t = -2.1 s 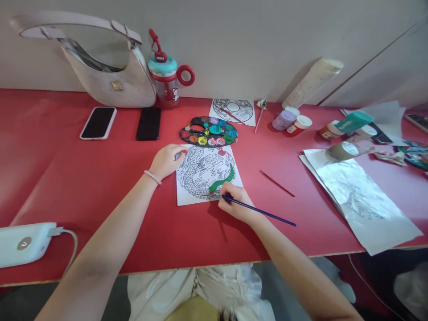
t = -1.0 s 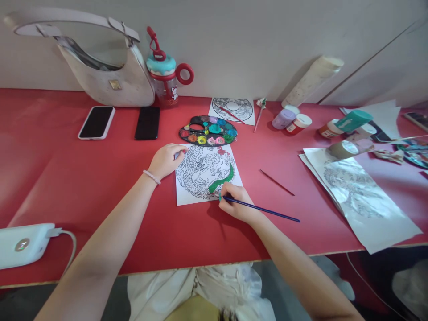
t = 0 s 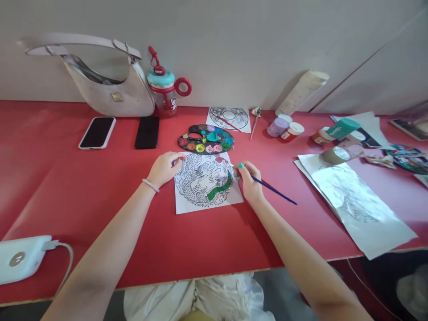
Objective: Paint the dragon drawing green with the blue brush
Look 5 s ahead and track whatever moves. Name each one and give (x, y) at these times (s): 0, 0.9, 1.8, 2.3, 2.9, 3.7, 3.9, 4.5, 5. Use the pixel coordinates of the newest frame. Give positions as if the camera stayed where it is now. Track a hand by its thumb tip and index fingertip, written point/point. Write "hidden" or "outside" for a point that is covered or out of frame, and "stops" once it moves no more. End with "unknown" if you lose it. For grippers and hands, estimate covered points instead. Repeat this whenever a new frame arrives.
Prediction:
blue paintbrush: (263, 183) (252, 158) (259, 160) (261, 209) (253, 204) stops
right hand: (237, 164)/(236, 172) (236, 142)/(242, 154) (246, 142)/(244, 157) (223, 200)/(230, 203) (219, 195)/(228, 202) stops

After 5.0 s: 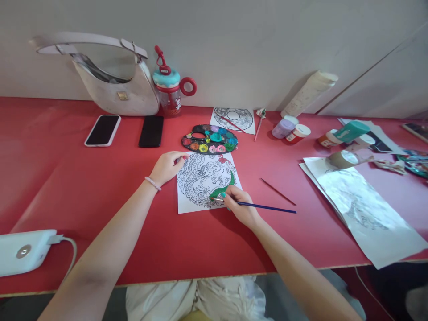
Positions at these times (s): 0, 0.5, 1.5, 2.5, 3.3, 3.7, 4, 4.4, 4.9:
left hand: (184, 159)/(189, 159) (183, 159)/(189, 158) (174, 152)/(175, 141) (176, 156)/(180, 140) (176, 156)/(177, 146) stops
right hand: (223, 195)/(230, 203) (224, 195)/(232, 204) (219, 205)/(225, 207) (223, 194)/(228, 201) stops

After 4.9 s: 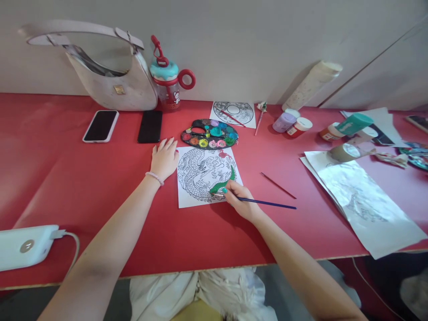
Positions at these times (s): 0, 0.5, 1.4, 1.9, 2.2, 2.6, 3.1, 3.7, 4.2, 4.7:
blue paintbrush: (253, 201) (255, 202) (253, 209) stops
right hand: (222, 191)/(231, 196) (223, 191)/(229, 196) (225, 201)/(228, 200) stops

